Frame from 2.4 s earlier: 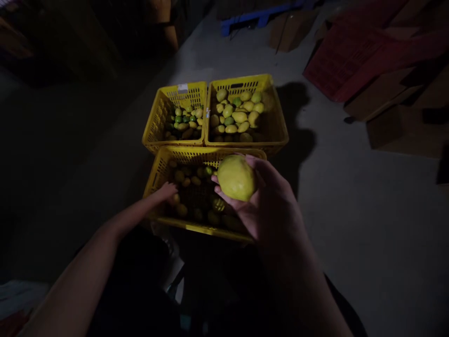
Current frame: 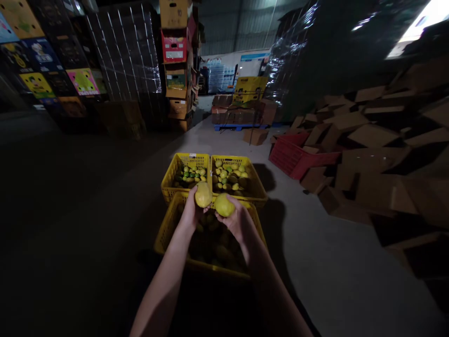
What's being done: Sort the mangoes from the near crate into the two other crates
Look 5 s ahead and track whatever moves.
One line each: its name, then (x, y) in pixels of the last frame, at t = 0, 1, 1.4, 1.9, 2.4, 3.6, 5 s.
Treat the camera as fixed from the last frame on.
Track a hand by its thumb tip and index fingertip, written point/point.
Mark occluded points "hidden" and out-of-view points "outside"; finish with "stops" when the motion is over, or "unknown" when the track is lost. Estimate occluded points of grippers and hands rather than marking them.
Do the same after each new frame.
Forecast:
yellow-green mango: (224, 205) (191, 191) (189, 193) (198, 198) (200, 197) (213, 203) (199, 194)
large yellow mango: (203, 196) (198, 202) (231, 191) (220, 201) (220, 199) (234, 210) (229, 199)
left hand: (195, 185)/(207, 192) (180, 186)/(194, 185) (176, 184)/(185, 181) (186, 184)/(197, 184) (188, 188)/(200, 185) (205, 191)/(216, 209) (207, 197)/(198, 191)
right hand: (227, 194)/(225, 196) (187, 209)/(198, 189) (236, 184)/(233, 184) (230, 187)/(222, 189) (227, 191)/(223, 190) (239, 198)/(232, 205) (218, 203)/(228, 192)

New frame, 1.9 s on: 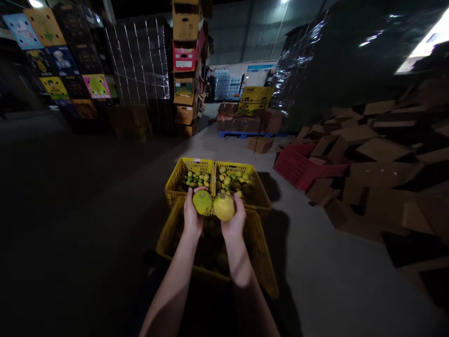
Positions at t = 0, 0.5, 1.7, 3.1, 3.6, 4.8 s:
yellow-green mango: (203, 202) (204, 201) (217, 208) (203, 198) (218, 202) (214, 197)
large yellow mango: (224, 207) (224, 205) (238, 217) (233, 205) (240, 206) (240, 201)
left hand: (191, 188)/(202, 188) (193, 192)/(204, 190) (209, 196)/(219, 214) (211, 202)/(203, 196) (223, 207)/(213, 191) (219, 207)/(209, 189)
right hand: (235, 193)/(226, 195) (231, 197)/(227, 196) (243, 205)/(235, 211) (222, 208)/(232, 198) (233, 209)/(247, 196) (230, 211)/(245, 194)

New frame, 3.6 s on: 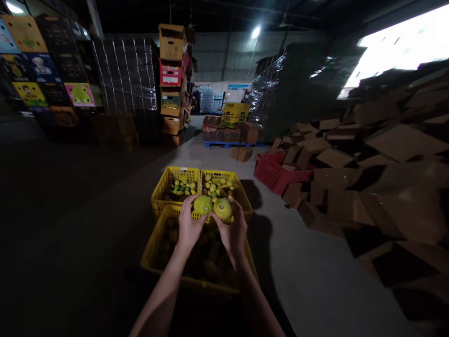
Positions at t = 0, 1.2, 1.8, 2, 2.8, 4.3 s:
yellow-green mango: (203, 206) (199, 202) (190, 203) (190, 205) (186, 206) (184, 210)
large yellow mango: (222, 209) (222, 204) (211, 204) (210, 206) (204, 208) (212, 212)
left hand: (208, 211)/(198, 196) (203, 210)/(194, 194) (194, 202)/(193, 193) (193, 202)/(190, 191) (177, 198)/(192, 199) (179, 202)/(185, 201)
right hand: (216, 212)/(228, 199) (213, 213)/(226, 198) (219, 206)/(218, 198) (215, 202)/(212, 199) (213, 198)/(198, 205) (219, 205)/(211, 204)

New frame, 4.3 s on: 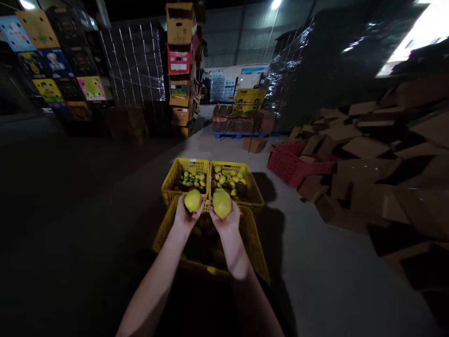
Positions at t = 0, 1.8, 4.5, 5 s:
large pale green mango: hidden hidden (222, 212) (235, 213)
left hand: (188, 192)/(194, 192) (163, 202)/(166, 200) (196, 237)/(193, 239) unknown
right hand: (229, 196)/(221, 195) (249, 210)/(245, 206) (224, 203)/(224, 203) (240, 204)/(237, 206)

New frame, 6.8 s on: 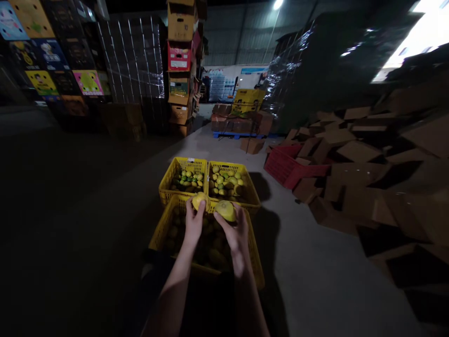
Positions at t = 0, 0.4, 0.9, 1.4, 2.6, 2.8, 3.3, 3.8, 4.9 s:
large pale green mango: (225, 211) (229, 212) (229, 211) hidden (224, 217) (222, 218) (216, 219) (225, 213) (227, 215)
small yellow mango: (199, 201) (205, 205) (205, 205) (203, 204) (205, 210) stops
left hand: (203, 201)/(199, 198) (212, 209)/(202, 196) (211, 209)/(202, 196) (197, 198)/(204, 203) (195, 200)/(211, 223) (194, 199)/(206, 221) (198, 201)/(203, 208) (211, 214)/(200, 200) (216, 215)/(202, 202)
right hand: (217, 213)/(228, 205) (218, 213)/(238, 205) (219, 212)/(239, 206) unknown

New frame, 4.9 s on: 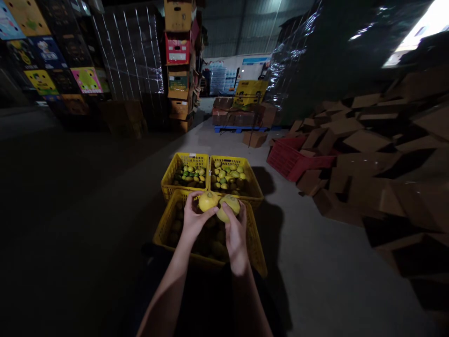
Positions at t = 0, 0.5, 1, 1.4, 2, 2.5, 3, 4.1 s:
large pale green mango: (229, 208) (218, 210) (218, 211) (218, 211) (219, 210) (220, 209) (221, 211) (219, 216)
small yellow mango: (208, 201) (198, 205) (201, 207) (201, 206) (199, 208) (198, 206) (194, 204) (191, 202)
left hand: (217, 208)/(204, 196) (191, 195)/(201, 200) (193, 196)/(198, 200) (195, 197)/(198, 201) (194, 196)/(199, 196) (188, 199)/(196, 198) (186, 199)/(195, 198) (185, 193)/(193, 197)
right hand: (224, 204)/(233, 199) (226, 200)/(215, 205) (224, 203)/(222, 206) (222, 202)/(224, 205) unknown

